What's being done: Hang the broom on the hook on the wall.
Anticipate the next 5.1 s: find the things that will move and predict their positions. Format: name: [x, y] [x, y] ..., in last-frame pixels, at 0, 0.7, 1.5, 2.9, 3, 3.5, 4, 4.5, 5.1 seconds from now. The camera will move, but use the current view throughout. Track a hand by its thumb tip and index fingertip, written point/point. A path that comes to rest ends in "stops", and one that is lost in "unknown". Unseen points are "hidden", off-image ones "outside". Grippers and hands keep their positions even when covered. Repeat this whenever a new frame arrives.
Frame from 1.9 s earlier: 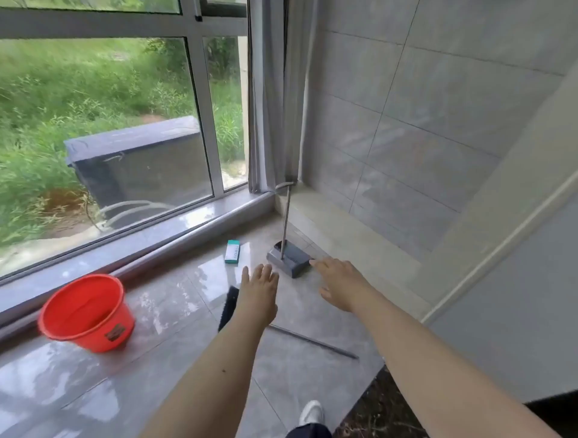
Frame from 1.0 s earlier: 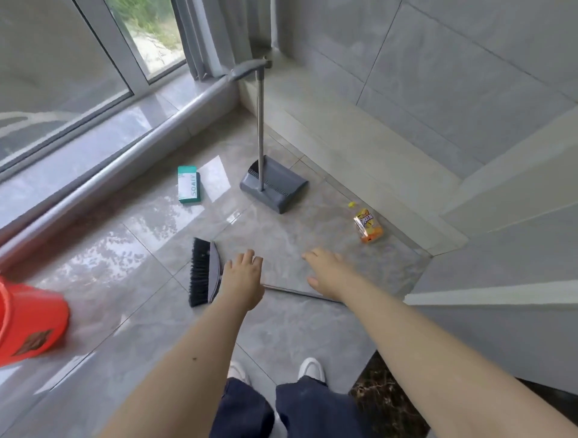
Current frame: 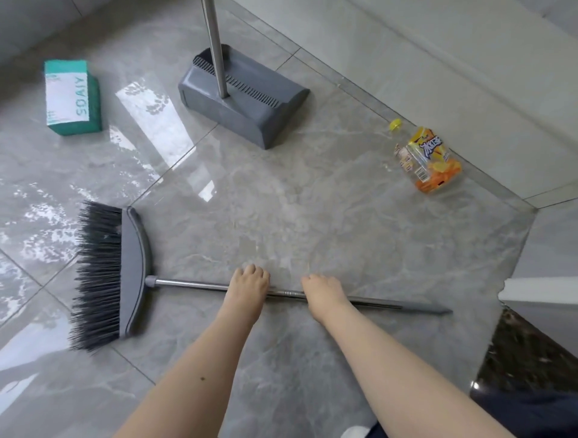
gray broom with black bristles: [275, 293] [391, 177] hidden hidden hidden hidden hidden hidden hidden
left hand: [252, 290]/[261, 277] [300, 231]/[310, 221] unknown
right hand: [317, 295]/[308, 281] [494, 109]/[445, 97] unknown

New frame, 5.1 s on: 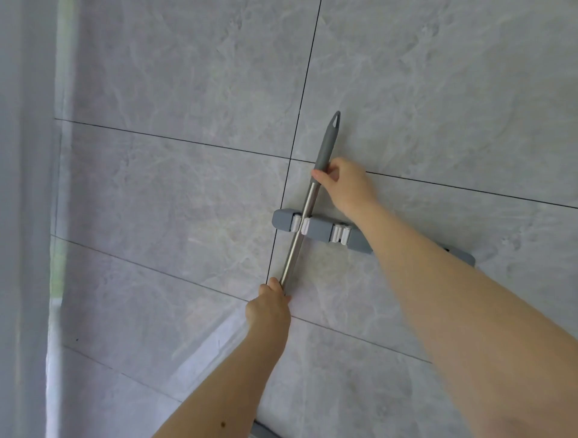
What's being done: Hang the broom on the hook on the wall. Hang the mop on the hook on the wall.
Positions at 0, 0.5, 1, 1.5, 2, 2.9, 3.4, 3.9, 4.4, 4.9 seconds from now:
gray broom with black bristles: [287, 266] [286, 269] [284, 289] [314, 360] [314, 360] hidden hidden hidden hidden hidden
left hand: [288, 289]/[270, 286] [287, 290]/[271, 287] [271, 314]/[273, 305] [223, 373]/[231, 397] unknown
right hand: [311, 166]/[321, 176] [314, 167]/[328, 173] [297, 240]/[307, 216] [288, 312]/[294, 295] unknown

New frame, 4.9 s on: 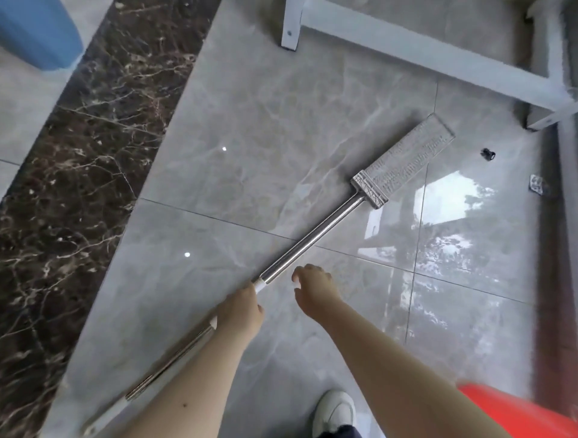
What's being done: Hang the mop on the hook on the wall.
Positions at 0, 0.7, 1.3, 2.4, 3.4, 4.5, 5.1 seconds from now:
flat mop with steel and white handle: [280, 266] [282, 268] [251, 245] hidden hidden hidden hidden
left hand: [255, 299]/[251, 293] [245, 311]/[240, 301] [201, 255]/[202, 242] unknown
right hand: [302, 284]/[295, 275] [271, 284]/[261, 275] [276, 246]/[271, 227] unknown

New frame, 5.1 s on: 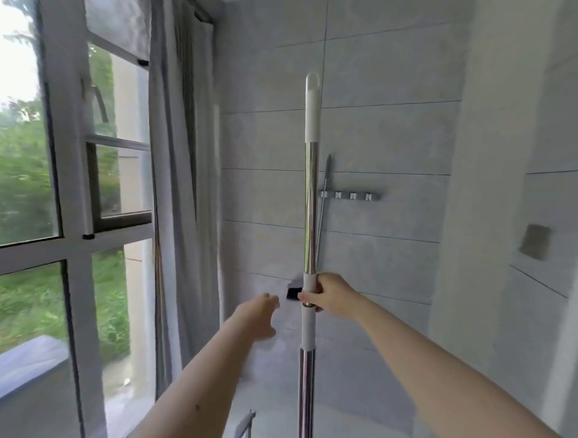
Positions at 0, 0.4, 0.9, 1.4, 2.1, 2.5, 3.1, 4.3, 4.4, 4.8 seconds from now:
flat mop with steel and white handle: [309, 303] [358, 266] [382, 243] [379, 230] [369, 223] [367, 223] [368, 222] [367, 227] stops
left hand: [271, 327]/[275, 303] [361, 303]/[358, 296] [383, 271]/[381, 268] [383, 244]/[378, 244] [372, 226]/[368, 229] [368, 228]/[365, 229] [370, 227]/[365, 225] [356, 227]/[353, 224] [350, 226]/[348, 224] [319, 244]/[320, 242]
right hand: [299, 293]/[303, 293] [349, 250]/[354, 247] [378, 210]/[385, 217] [376, 197]/[381, 200] [373, 174]/[375, 180] [369, 178]/[371, 181] [369, 179]/[374, 179] [361, 198]/[363, 197] [358, 202]/[359, 201] [338, 223]/[338, 222]

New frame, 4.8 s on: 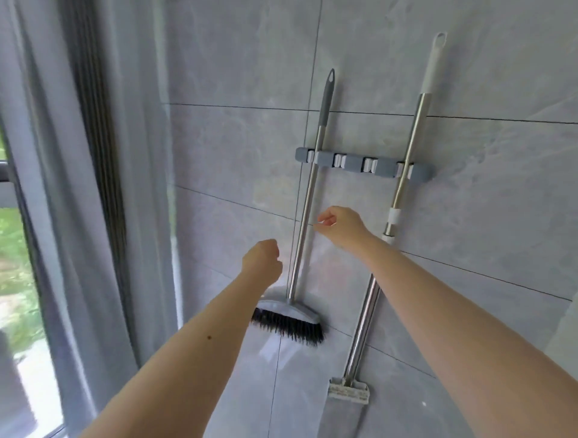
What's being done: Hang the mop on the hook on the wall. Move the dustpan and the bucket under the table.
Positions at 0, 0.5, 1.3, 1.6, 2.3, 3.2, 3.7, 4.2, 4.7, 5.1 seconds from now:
left hand: [272, 260]/[277, 255] [65, 386]/[75, 378] outside outside outside unknown
right hand: [316, 224]/[318, 220] [144, 339]/[151, 336] outside outside outside unknown

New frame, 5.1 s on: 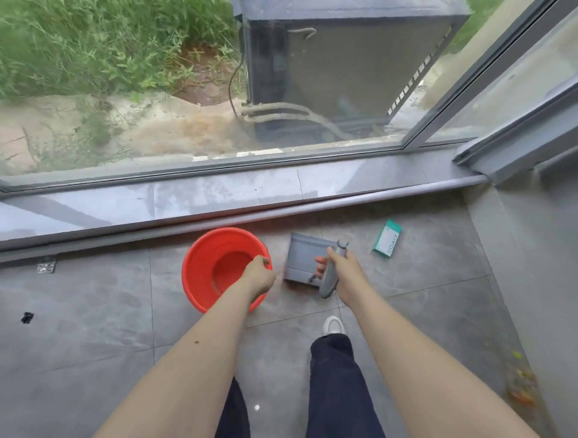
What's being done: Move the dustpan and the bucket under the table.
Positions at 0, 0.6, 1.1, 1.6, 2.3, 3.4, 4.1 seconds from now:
gray long-handled dustpan: [312, 262] [283, 246] [299, 231] [302, 232] [304, 232] [308, 234] [326, 249]
red plastic bucket: [226, 269] [226, 269] [226, 269] [226, 269] [226, 269] [223, 277] [212, 277]
left hand: [270, 276]/[268, 264] [199, 262]/[201, 250] [182, 263]/[179, 259] [183, 256]/[184, 266] [184, 266]/[190, 285] [197, 248]/[192, 241] [220, 270]/[222, 280]
right hand: [327, 249]/[329, 250] [230, 252]/[239, 249] [217, 259]/[226, 253] [214, 269]/[222, 264] [213, 281]/[216, 278] [219, 282]/[220, 278] [263, 278]/[265, 276]

